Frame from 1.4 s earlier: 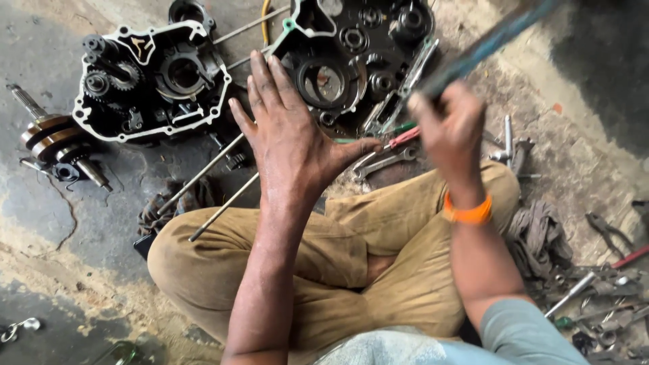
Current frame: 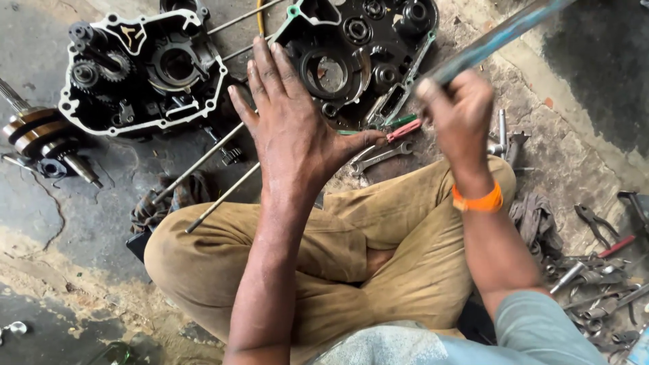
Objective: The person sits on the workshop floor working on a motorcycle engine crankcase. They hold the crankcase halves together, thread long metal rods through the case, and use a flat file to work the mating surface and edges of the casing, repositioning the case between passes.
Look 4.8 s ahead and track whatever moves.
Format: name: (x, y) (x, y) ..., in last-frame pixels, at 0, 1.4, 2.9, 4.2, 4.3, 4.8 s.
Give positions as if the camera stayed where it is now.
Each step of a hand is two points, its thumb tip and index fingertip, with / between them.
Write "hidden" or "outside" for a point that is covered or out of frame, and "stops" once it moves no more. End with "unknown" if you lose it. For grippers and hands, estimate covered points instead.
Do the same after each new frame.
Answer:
flat steel blade with blue paint: (495, 39) (514, 52) (534, 36) (531, 48) (540, 36) (529, 56)
black crankcase half with green gasket and long studs: (353, 53) (357, 51) (351, 42) (350, 46) (351, 49) (338, 31)
left hand: (387, 139)/(267, 43) (375, 134)/(277, 41) (378, 126)/(269, 49) (375, 124)/(273, 53) (376, 125)/(272, 55) (360, 117)/(276, 49)
right hand: (419, 88)/(421, 96) (402, 109)/(404, 118) (402, 107)/(405, 114) (403, 107)/(402, 118) (415, 97)/(414, 109) (418, 93)/(415, 106)

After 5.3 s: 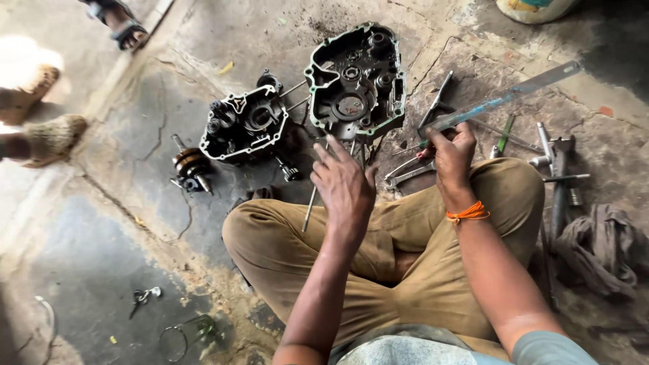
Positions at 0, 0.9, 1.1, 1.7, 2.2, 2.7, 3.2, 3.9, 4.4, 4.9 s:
flat steel blade with blue paint: (503, 98) (441, 166) (440, 137) (493, 71) (455, 48) (481, 63) (480, 71) (472, 76) stops
black crankcase half with green gasket and long studs: (355, 83) (345, 75) (336, 89) (334, 87) (341, 80) (342, 85) (341, 93) (345, 87) stops
left hand: (375, 168)/(322, 136) (275, 146)/(277, 129) (249, 138)/(265, 105) (282, 80)/(258, 52) (360, 82)/(302, 47) (361, 95)/(306, 50) (360, 99)/(313, 51) stops
right hand: (431, 126)/(436, 122) (445, 135)/(440, 107) (448, 135)/(442, 112) (439, 106)/(441, 109) (423, 81)/(431, 74) (416, 96)/(416, 101) (415, 100)/(415, 108) (417, 102)/(416, 111) (421, 100)/(419, 111) (424, 100)/(424, 114)

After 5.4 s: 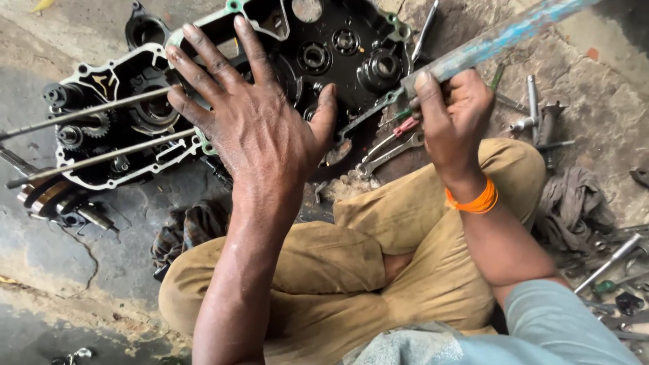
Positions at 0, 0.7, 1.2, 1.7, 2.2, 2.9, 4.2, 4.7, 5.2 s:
flat steel blade with blue paint: (512, 32) (532, 66) (564, 19) (512, 25) (520, 15) outside (380, 92) (426, 146) (502, 221)
black crankcase half with green gasket and long studs: (298, 65) (296, 64) (296, 66) (292, 46) (276, 48) (268, 37) (266, 16) (301, 20) (355, 43)
left hand: (329, 88)/(228, 18) (327, 89)/(227, 15) (328, 88)/(233, 13) (322, 66)/outside (287, 75)/(222, 45) (279, 139)/(224, 118) (241, 68)/(250, 70) (188, 11)/(190, 17) (199, 16)/outside
right hand: (417, 82)/(419, 96) (425, 77)/(417, 90) (474, 33)/(480, 28) (414, 66)/(409, 68) (431, 14)/(419, 22) outside (337, 64)/(329, 53) (367, 100)/(358, 84) (451, 169)/(451, 137)

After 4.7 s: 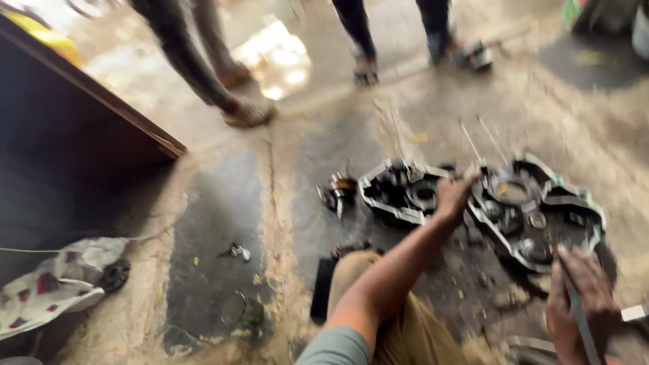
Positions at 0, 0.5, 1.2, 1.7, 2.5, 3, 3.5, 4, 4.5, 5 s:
flat steel blade with blue paint: (580, 319) outside outside outside outside outside outside outside outside outside
black crankcase half with green gasket and long studs: (535, 215) (564, 241) (564, 255) (567, 240) (579, 255) (577, 253) (580, 262) stops
left hand: (479, 172)/(470, 175) (507, 175)/(502, 170) (506, 190)/(497, 201) (516, 184)/(515, 190) (532, 200)/(518, 211) (551, 211)/(523, 200) (554, 216)/(526, 213) (549, 215)/(524, 216) (547, 217)/(526, 208) (553, 217)/(526, 214)
right hand: (559, 263)/(562, 251) (603, 321)/(615, 302) outside outside (574, 329)/(586, 299) (560, 329)/(565, 306) (548, 316)/(553, 296) (545, 304)/(551, 285) (547, 308)/(552, 289) (545, 310)/(550, 291)

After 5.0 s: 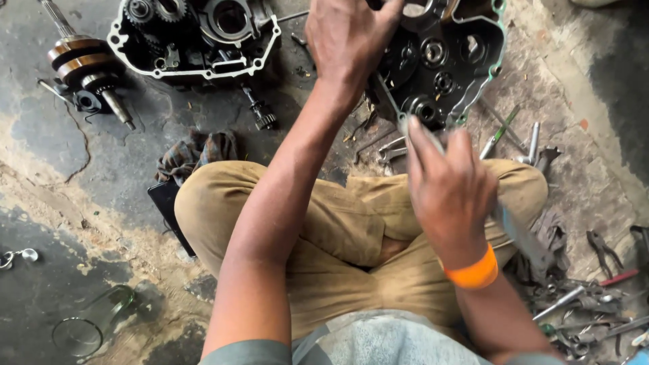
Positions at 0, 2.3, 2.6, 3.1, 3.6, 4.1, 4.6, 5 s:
flat steel blade with blue paint: (479, 193) (471, 191) (469, 182) (477, 191) (466, 157) (473, 184) (452, 125) (451, 145)
black crankcase half with green gasket and long studs: (432, 49) (426, 50) (423, 50) (426, 49) (429, 48) (431, 47) (428, 28) (433, 22)
left hand: outside outside/(359, 11) outside/(359, 14) unknown
right hand: (411, 142)/(413, 117) (402, 146)/(403, 121) (404, 146)/(405, 120) (407, 137)/(409, 115) (401, 120)/(398, 96) (401, 124)/(401, 102) (386, 94)/(385, 70) (385, 90)/(387, 67)

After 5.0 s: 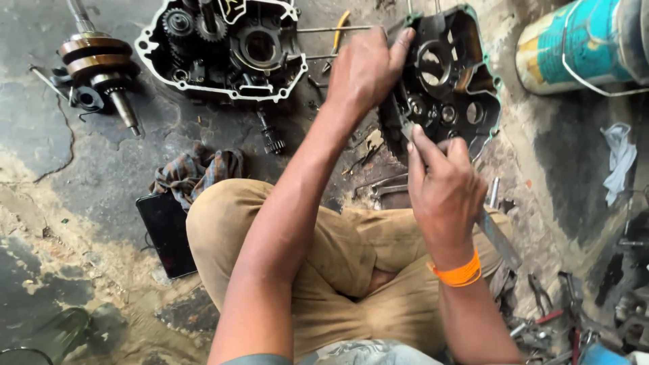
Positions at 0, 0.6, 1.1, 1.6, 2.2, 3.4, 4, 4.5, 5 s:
flat steel blade with blue paint: (462, 195) (466, 176) (466, 180) (462, 137) (469, 194) (447, 167) (453, 169) (470, 193) (467, 196)
left hand: (411, 27)/(382, 47) (413, 35)/(383, 47) (403, 25)/(383, 46) (396, 26)/(382, 44) (406, 29)/(390, 33) (398, 43)/(390, 30) (397, 57)/(382, 45) (398, 17)/(355, 5) (412, 65)/(369, 15)
right hand: (409, 139)/(414, 120) (415, 126)/(420, 105) (412, 122)/(418, 101) (407, 97)/(411, 76) (413, 144)/(417, 124) (392, 124)/(394, 100) (395, 125)/(399, 102) (412, 152)/(416, 129) (404, 162)/(406, 141)

